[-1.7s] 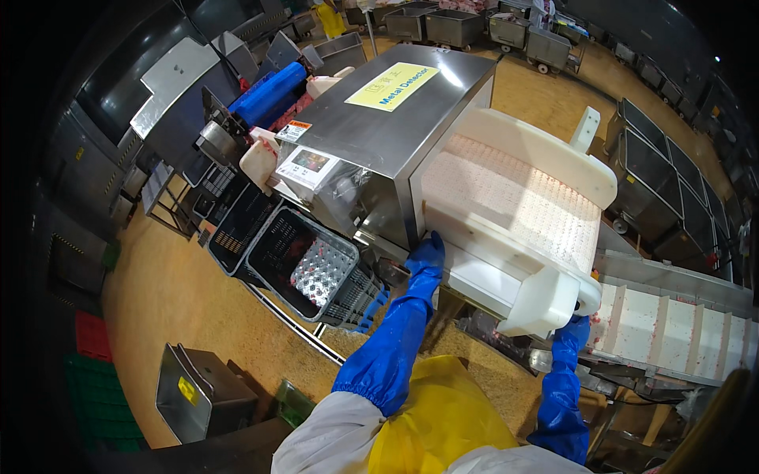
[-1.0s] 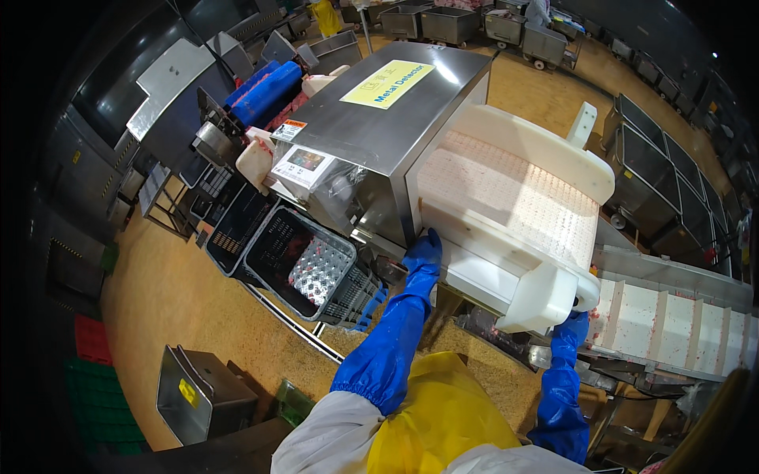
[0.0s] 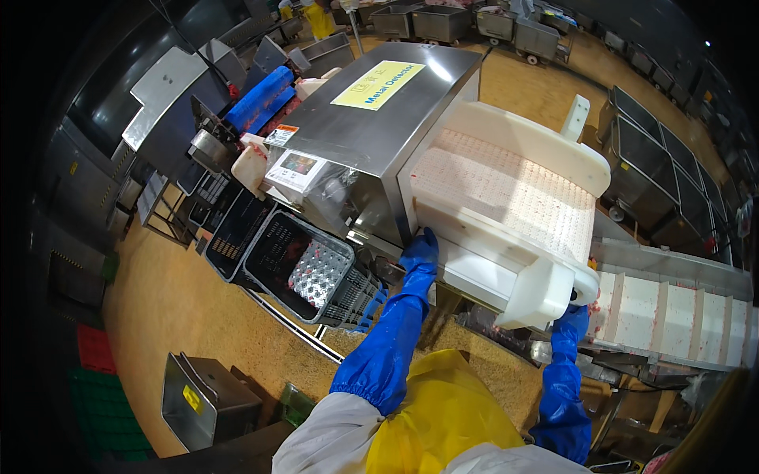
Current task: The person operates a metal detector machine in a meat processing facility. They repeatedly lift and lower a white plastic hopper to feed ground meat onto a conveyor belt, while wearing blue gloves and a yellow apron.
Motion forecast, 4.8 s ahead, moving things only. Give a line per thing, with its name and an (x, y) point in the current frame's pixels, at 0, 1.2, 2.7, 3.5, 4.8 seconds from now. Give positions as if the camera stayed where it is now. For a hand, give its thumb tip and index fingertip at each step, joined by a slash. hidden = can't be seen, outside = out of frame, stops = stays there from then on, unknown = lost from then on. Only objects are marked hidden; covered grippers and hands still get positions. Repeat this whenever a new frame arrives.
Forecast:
left hand: (428, 228)/(427, 245) (427, 229)/(426, 245) (422, 228)/(418, 244) (420, 224)/(410, 239) (433, 230)/(427, 241)

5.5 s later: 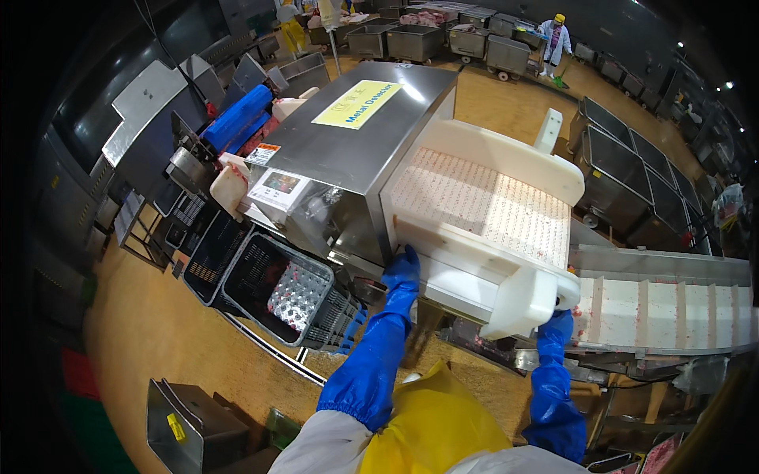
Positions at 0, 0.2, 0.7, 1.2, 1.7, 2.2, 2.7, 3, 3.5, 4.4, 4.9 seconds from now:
left hand: (408, 247)/(407, 262) (403, 245)/(401, 263) (400, 244)/(391, 255) (397, 242)/(388, 253) (401, 244)/(390, 255) (403, 245)/(394, 256) (403, 246)/(395, 260) (405, 246)/(398, 260) (413, 248)/(408, 264) (401, 249)/(397, 266) (401, 245)/(391, 260)

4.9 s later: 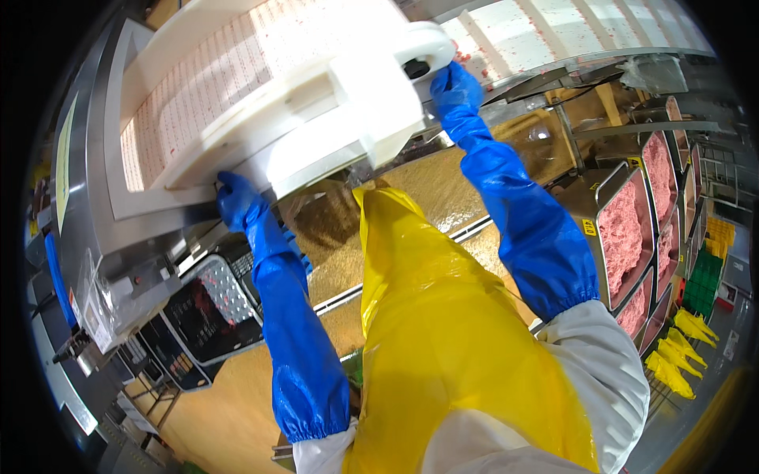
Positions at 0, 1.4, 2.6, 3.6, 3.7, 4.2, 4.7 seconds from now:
right hand: (440, 67)/(442, 63) (428, 76)/(430, 66) stops

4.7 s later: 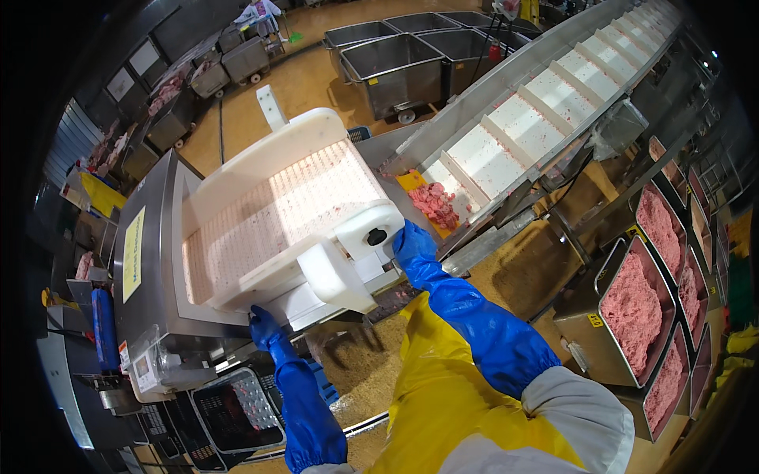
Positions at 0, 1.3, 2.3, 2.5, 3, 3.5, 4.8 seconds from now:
left hand: (252, 304)/(259, 318) (261, 302)/(275, 313) (256, 306)/(263, 319) (255, 305)/(262, 315) (257, 307)/(266, 319) (262, 307)/(273, 320) (257, 308)/(266, 318)

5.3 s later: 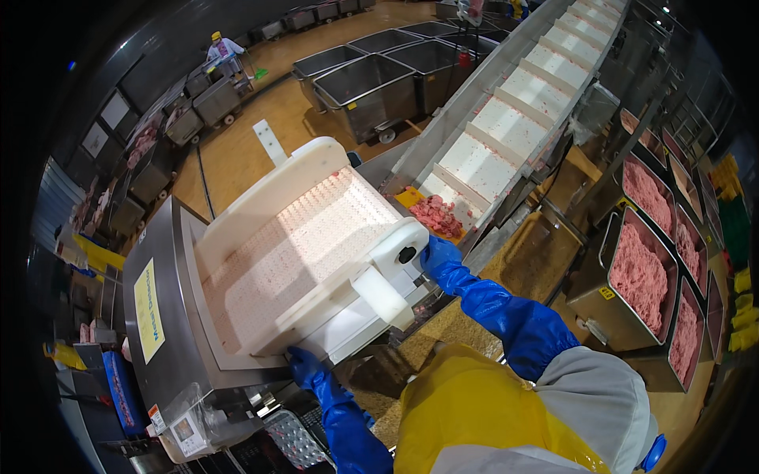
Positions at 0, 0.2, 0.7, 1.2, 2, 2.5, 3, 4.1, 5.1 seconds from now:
left hand: (291, 346)/(300, 356) (292, 345)/(301, 354) (291, 346)/(300, 356) (292, 346)/(306, 356) (293, 345)/(307, 355) (293, 345)/(308, 357) (293, 345)/(309, 356) (292, 345)/(307, 356) (294, 330)/(287, 333)

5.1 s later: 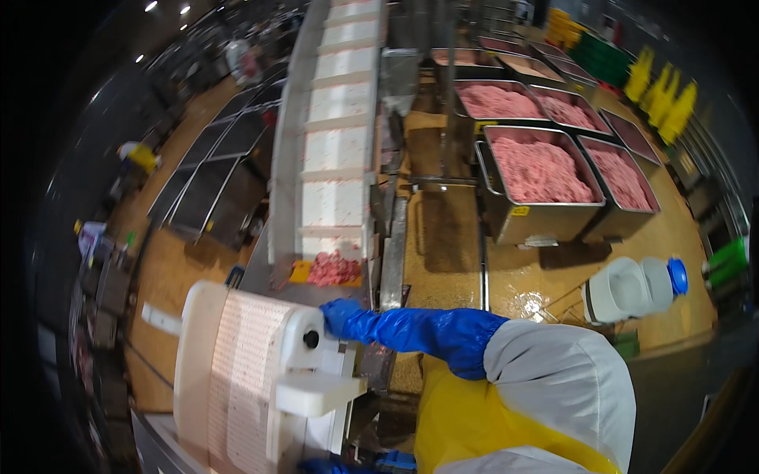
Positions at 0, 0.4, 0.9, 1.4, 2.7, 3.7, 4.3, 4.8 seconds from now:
left hand: (296, 444)/(295, 450) (299, 448)/(301, 452) (301, 463)/(316, 465) (294, 439)/(298, 441) (332, 324)/(329, 329) (329, 326)/(324, 331) (327, 328)/(321, 334) (315, 345)/(309, 351)

